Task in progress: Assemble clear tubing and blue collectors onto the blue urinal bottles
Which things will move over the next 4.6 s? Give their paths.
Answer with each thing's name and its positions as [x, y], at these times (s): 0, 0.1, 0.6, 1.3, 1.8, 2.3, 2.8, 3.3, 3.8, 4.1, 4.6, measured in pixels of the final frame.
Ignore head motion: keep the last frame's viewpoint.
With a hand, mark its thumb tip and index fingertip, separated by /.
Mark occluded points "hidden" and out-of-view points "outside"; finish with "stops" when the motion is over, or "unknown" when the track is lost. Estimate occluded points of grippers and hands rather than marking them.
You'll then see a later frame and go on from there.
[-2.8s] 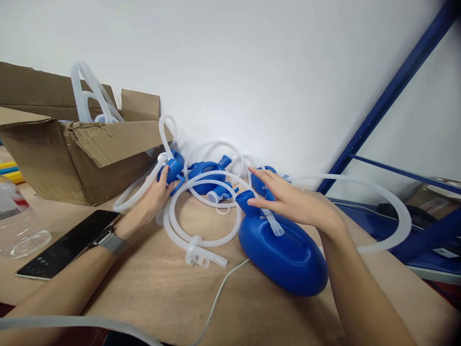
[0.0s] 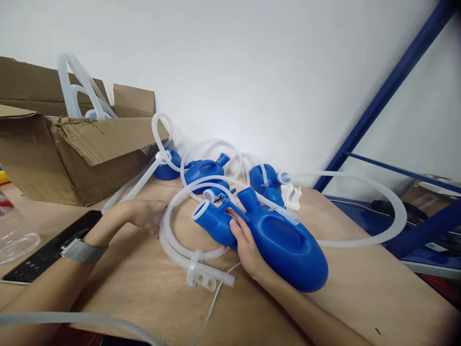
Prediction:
blue collector cup with handle: [218, 221] [218, 221] [216, 223] [214, 237] [213, 227] [217, 233] [214, 230] [221, 238] [218, 236] [222, 236] [214, 235]
coiled clear tube with white cap: hidden hidden [187, 213] [190, 195] stops
right hand: [231, 217]/[223, 209] [232, 216]/[223, 208] [224, 222]/[221, 212] [214, 245]/[210, 227] [215, 236]/[212, 217] [217, 239]/[223, 218] [211, 241]/[221, 233] [218, 240]/[224, 251] [222, 235]/[226, 253] [221, 238]/[223, 250] [224, 237]/[219, 245]

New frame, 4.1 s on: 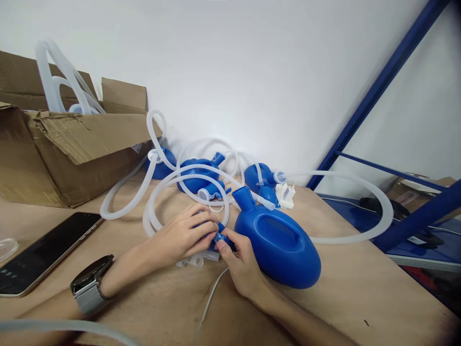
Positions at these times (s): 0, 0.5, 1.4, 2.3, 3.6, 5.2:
large blue urinal bottle: [278, 246] [278, 246] [278, 246] [278, 246] [279, 246] [289, 248]
blue collector cup with handle: [217, 236] [209, 236] [183, 197] [185, 202] [177, 202] [177, 202]
coiled clear tube with white cap: [184, 195] [184, 195] [184, 195] [180, 218] [196, 217] [193, 219]
left hand: [213, 235]/[219, 233] [214, 249]/[224, 230] [182, 183]/[177, 186] [186, 191]/[181, 190] [244, 184]/[244, 182] [222, 190]/[223, 180]
right hand: [216, 238]/[218, 251] [220, 237]/[214, 246] [199, 262]/[193, 237] [203, 225]/[205, 220] [256, 210]/[252, 202] [274, 239]/[253, 211]

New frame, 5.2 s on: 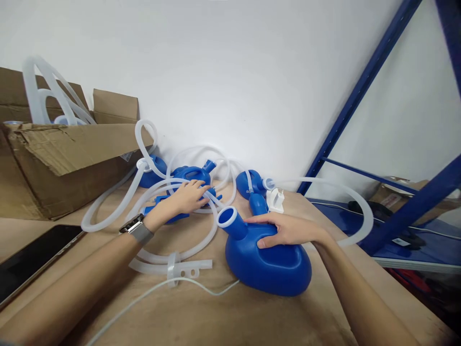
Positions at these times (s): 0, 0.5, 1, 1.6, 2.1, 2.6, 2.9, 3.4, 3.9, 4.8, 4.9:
large blue urinal bottle: [267, 256] [250, 253] stops
blue collector cup with handle: [166, 213] [166, 213] [171, 214] [177, 207] [175, 202] [178, 205] [183, 204] [177, 195] [178, 202] [174, 220] [174, 222]
coiled clear tube with white cap: [179, 229] [170, 232] [173, 232] [208, 172] [219, 178] [218, 172] [220, 171] [224, 174] [223, 173] [210, 160] [209, 159]
left hand: [210, 198]/[211, 188] [184, 191]/[188, 186] [164, 221]/[175, 203] [178, 202]/[175, 196] [172, 191]/[166, 193] [174, 192]/[168, 199] [179, 195]/[175, 198] [171, 197]/[165, 190] [176, 208]/[161, 192] [188, 235]/[156, 226] [189, 236]/[157, 230]
right hand: [256, 247]/[239, 219] [223, 211]/[215, 196] [232, 186]/[226, 185] [281, 161]/[290, 150] [268, 156]/[272, 164] [234, 170]/[235, 177] [230, 178]/[234, 178] [229, 184]/[235, 182] [223, 186]/[231, 185] [228, 171]/[227, 186] [226, 173]/[225, 188]

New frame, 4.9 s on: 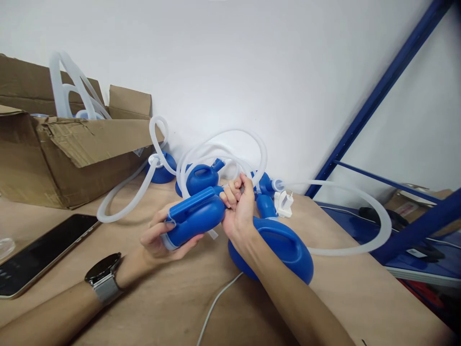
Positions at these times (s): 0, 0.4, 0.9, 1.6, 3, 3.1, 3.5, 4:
blue collector cup with handle: [194, 217] [192, 200] [181, 188] [182, 189] [182, 188] stops
coiled clear tube with white cap: [223, 158] [225, 174] [222, 166] [222, 168] [224, 175] stops
left hand: [201, 232]/[173, 225] [196, 212]/[169, 192] [181, 200]/[153, 182] [183, 202]/[154, 183] [181, 197]/[157, 178] stops
right hand: [240, 172]/[239, 187] [237, 167]/[236, 176] [216, 181]/[212, 186] [218, 175]/[221, 195] [223, 186]/[223, 201] [223, 187]/[223, 200] stops

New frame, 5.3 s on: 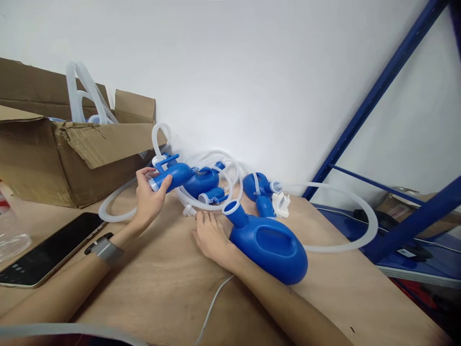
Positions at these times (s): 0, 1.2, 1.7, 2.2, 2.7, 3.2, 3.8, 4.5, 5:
large blue urinal bottle: [269, 247] [269, 247] [275, 251] [278, 251] [281, 250] [278, 253] [282, 253] [285, 252] [281, 247]
blue collector cup with handle: [173, 176] [156, 195] stops
coiled clear tube with white cap: [212, 185] [215, 173] [216, 184] [223, 183] [224, 186] [222, 181] [225, 182] [223, 189] [218, 190]
left hand: [172, 177]/[156, 170] [224, 207]/[226, 187] [212, 200]/[224, 182] [238, 219]/[238, 205] [244, 221]/[234, 214] [247, 231]/[235, 198] [247, 229]/[240, 195] [235, 223]/[217, 215] [232, 223]/[218, 211]
right hand: [195, 230]/[198, 218] [241, 198]/[237, 190] [242, 232]/[240, 212] [261, 243]/[241, 210] [258, 240]/[238, 214] [257, 239]/[241, 212] [259, 240]/[241, 201] [250, 233]/[232, 198] [245, 231]/[231, 202]

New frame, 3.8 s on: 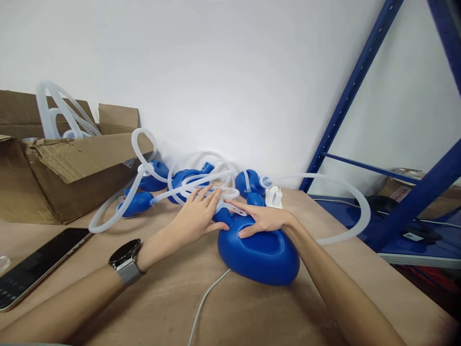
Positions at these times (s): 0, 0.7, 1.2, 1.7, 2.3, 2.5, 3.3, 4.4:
large blue urinal bottle: [257, 250] [257, 250] [255, 246] [258, 248] [255, 247] [255, 248] [254, 250] [249, 215]
blue collector cup with handle: [135, 202] [135, 202] [135, 202] [135, 202] [135, 202] [135, 202] hidden [160, 188]
coiled clear tube with white cap: [203, 183] [202, 190] [198, 191] [205, 184] [203, 189] [204, 189] hidden [202, 185]
left hand: [229, 229]/[221, 194] [217, 223]/[201, 217] [215, 224]/[202, 213] [240, 212]/[239, 206] [233, 211]/[224, 215] [231, 212]/[221, 213] unknown
right hand: [238, 238]/[224, 201] [229, 232]/[212, 198] [224, 231]/[212, 202] [242, 213]/[219, 202] [234, 223]/[224, 219] [230, 215]/[228, 220] [259, 244]/[240, 212] [250, 188]/[251, 150]

